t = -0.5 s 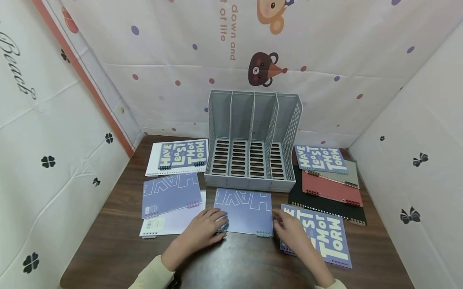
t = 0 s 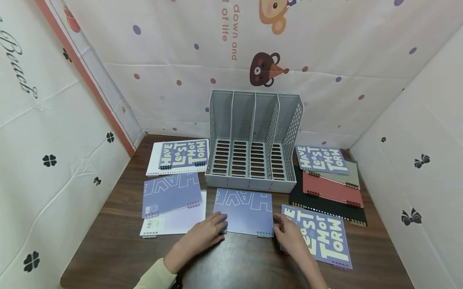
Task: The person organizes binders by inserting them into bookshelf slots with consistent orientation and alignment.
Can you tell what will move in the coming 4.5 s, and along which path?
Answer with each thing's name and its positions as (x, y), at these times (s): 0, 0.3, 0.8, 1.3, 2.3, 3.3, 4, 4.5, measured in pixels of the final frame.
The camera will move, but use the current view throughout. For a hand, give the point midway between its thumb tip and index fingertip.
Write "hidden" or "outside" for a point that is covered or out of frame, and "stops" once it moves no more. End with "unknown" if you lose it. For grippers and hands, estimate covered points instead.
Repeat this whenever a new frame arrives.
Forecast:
purple notebook with outlined HAVE lettering: (245, 212) (245, 212) (244, 212) (245, 209) (251, 213) (256, 216) (256, 219) (257, 222)
left hand: (227, 233) (225, 230) (224, 230) (224, 224) (232, 241) (238, 247) (241, 239) (209, 188)
right hand: (278, 222) (277, 222) (278, 221) (279, 223) (266, 227) (269, 228) (268, 230) (270, 232)

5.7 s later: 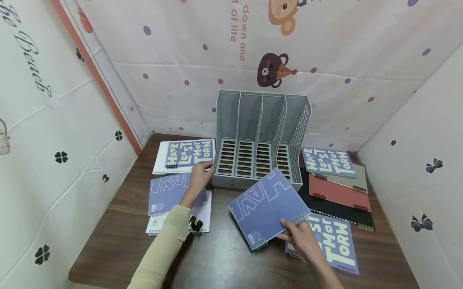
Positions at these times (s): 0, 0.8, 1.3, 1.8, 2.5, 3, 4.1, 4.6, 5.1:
purple notebook with outlined HAVE lettering: (269, 209) (314, 172) (318, 152) (305, 146) (295, 142) stops
left hand: (215, 164) (214, 165) (215, 165) (214, 166) (215, 166) (215, 166) (215, 166) (215, 164) (240, 178)
right hand: (283, 218) (326, 186) (323, 166) (310, 158) (300, 152) (298, 148) (309, 168) (307, 196) (310, 214)

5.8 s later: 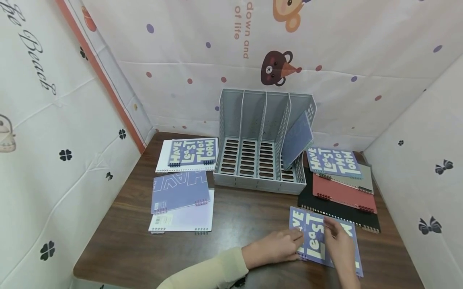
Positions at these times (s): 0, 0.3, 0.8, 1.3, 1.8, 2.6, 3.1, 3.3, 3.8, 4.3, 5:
purple notebook with bold cream lettering: (322, 239) (323, 240) (319, 241) (308, 230) (305, 224) (302, 221) (306, 217) (306, 216) (306, 215) (306, 214) (315, 210)
left hand: (306, 251) (304, 254) (293, 253) (279, 240) (277, 237) (282, 248) (290, 249) (291, 249) (265, 212) (219, 163) (219, 163)
right hand: (331, 225) (345, 231) (359, 238) (358, 241) (327, 237) (319, 227) (321, 227) (321, 228) (324, 224) (324, 223) (332, 220)

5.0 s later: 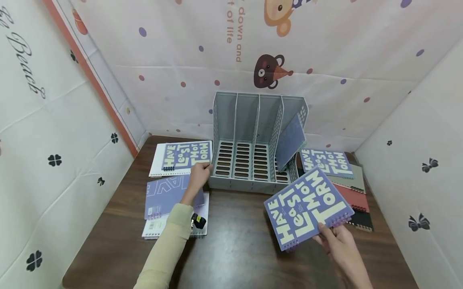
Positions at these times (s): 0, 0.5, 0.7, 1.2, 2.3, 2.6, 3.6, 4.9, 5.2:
purple notebook with bold cream lettering: (308, 209) (311, 196) (317, 190) (323, 165) (302, 144) (291, 141) stops
right hand: (326, 220) (326, 210) (330, 204) (332, 180) (308, 155) (297, 152) (287, 155) (285, 162) (266, 173)

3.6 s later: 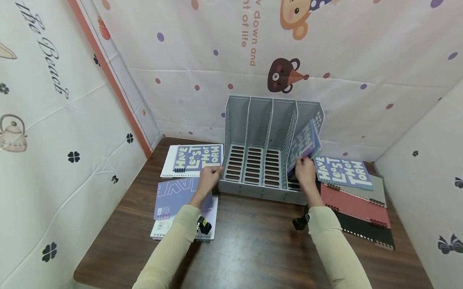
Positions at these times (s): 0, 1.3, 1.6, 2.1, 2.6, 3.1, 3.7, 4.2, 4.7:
left hand: (221, 175) (221, 175) (222, 174) (221, 172) (196, 197) (175, 210) (173, 215) stops
right hand: (300, 161) (298, 168) (277, 179) (249, 204) (232, 211) (219, 207) (215, 211) stops

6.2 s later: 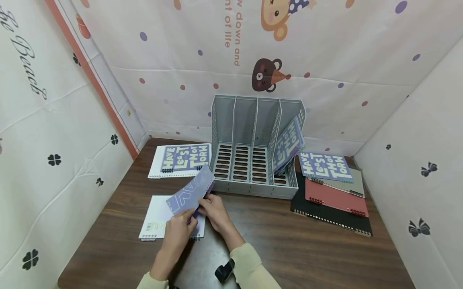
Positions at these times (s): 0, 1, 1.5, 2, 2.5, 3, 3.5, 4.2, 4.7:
purple notebook with outlined HAVE lettering and pink rings: (191, 193) (206, 179) (232, 171) (250, 171) (266, 166) (287, 154) (286, 147) (273, 144) (269, 144)
left hand: (192, 216) (195, 201) (196, 182) (211, 170) stops
right hand: (198, 200) (214, 191) (240, 185) (258, 189) (273, 186) (295, 179) (293, 170) (278, 163) (272, 160)

